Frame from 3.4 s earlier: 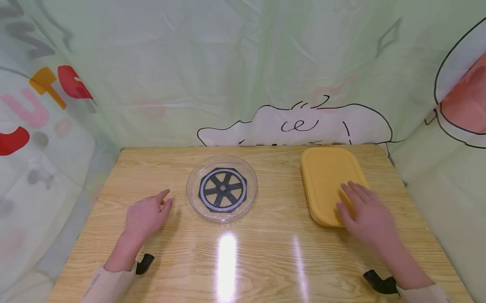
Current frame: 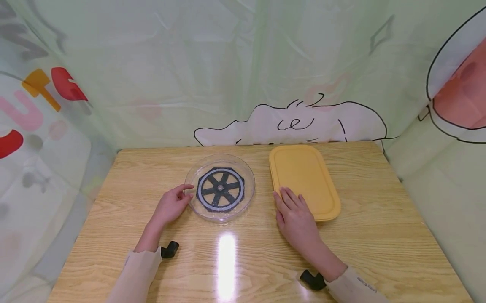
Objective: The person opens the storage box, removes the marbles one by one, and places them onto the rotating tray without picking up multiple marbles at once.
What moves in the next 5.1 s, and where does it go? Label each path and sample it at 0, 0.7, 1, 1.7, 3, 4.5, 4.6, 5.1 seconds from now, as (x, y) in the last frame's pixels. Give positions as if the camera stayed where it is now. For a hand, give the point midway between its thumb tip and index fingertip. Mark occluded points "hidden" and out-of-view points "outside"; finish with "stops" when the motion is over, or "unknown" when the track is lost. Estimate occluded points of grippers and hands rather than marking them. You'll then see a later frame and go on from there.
yellow plastic lid: (305, 182) (304, 181) (307, 177) (322, 166) (370, 183) (360, 192) stops
right hand: (287, 202) (289, 198) (297, 191) (337, 179) (418, 189) (344, 170) (337, 168) (312, 156)

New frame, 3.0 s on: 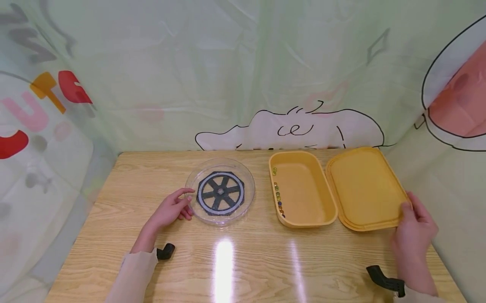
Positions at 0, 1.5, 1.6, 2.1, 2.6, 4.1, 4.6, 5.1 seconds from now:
yellow plastic lid: (368, 189) (358, 197) stops
right hand: (414, 195) (342, 175) (335, 173) (311, 161) (295, 162) (285, 175) (288, 172) (286, 166)

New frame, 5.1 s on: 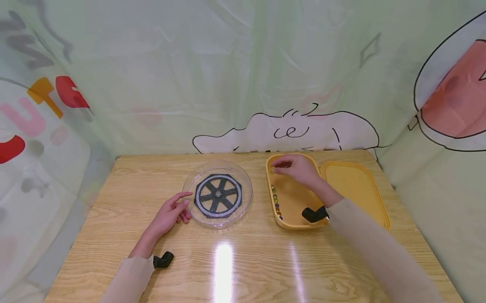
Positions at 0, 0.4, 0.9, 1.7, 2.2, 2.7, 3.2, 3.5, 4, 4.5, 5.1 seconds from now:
yellow-green glass marble: (273, 167) (253, 173) (227, 180) (217, 191) (190, 207) stops
yellow-green glass marble: (271, 171) (271, 171) (271, 171) (271, 171) (271, 171) (271, 171) (271, 171) (271, 171) (271, 171) (274, 168) (272, 161)
right hand: (283, 168) (264, 173) (237, 180) (229, 181) (251, 168) (281, 158) (283, 167) (281, 171) (281, 171) (284, 167) (282, 160)

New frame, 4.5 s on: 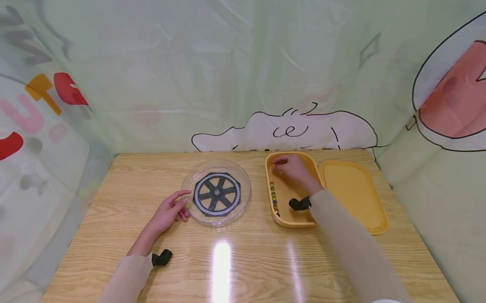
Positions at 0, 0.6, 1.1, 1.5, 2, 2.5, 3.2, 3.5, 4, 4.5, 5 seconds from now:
yellow-green glass marble: (273, 167) (271, 160) (245, 166) (229, 178) (221, 186) (190, 207) stops
right hand: (283, 166) (281, 159) (256, 167) (240, 177) (232, 186) (242, 178) (281, 166) (283, 173) (283, 183) stops

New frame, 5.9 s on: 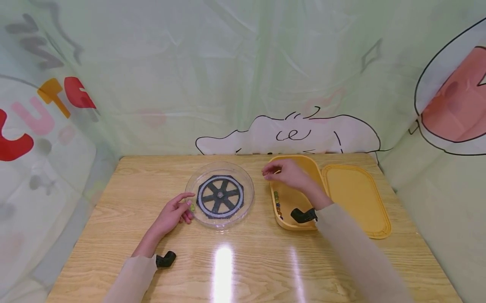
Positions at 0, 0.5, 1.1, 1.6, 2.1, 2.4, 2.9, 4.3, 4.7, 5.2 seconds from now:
dark glass marble: (265, 177) (239, 184) (230, 193) (220, 201) (211, 210) (205, 215) (205, 215) (205, 215) hidden hidden
green glass marble: (276, 194) (276, 194) (276, 194) (276, 194) (276, 194) (276, 194) (277, 194) (278, 181) (272, 178) (254, 184)
right hand: (275, 175) (249, 184) (242, 191) (265, 178) (286, 177) (288, 185) (289, 194) (289, 182) (283, 179) (264, 185)

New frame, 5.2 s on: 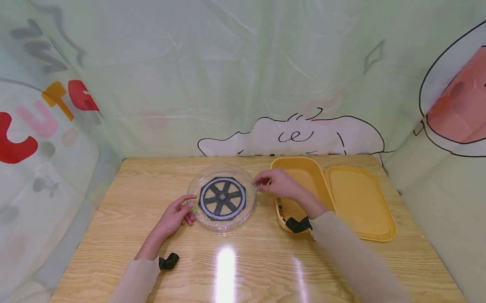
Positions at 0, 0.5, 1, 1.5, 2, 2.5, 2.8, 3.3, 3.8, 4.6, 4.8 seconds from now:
green glass marble: (255, 186) (232, 198) (225, 205) (206, 219) stops
green glass marble: (279, 200) (279, 200) (279, 200) (279, 200) (279, 200) (279, 200) (279, 200) (280, 199) (283, 194) (269, 185) (258, 187)
right hand: (266, 187) (244, 198) (235, 206) (243, 198) (273, 183) (289, 187) (293, 198) (292, 200) (293, 195) (280, 186) (269, 190)

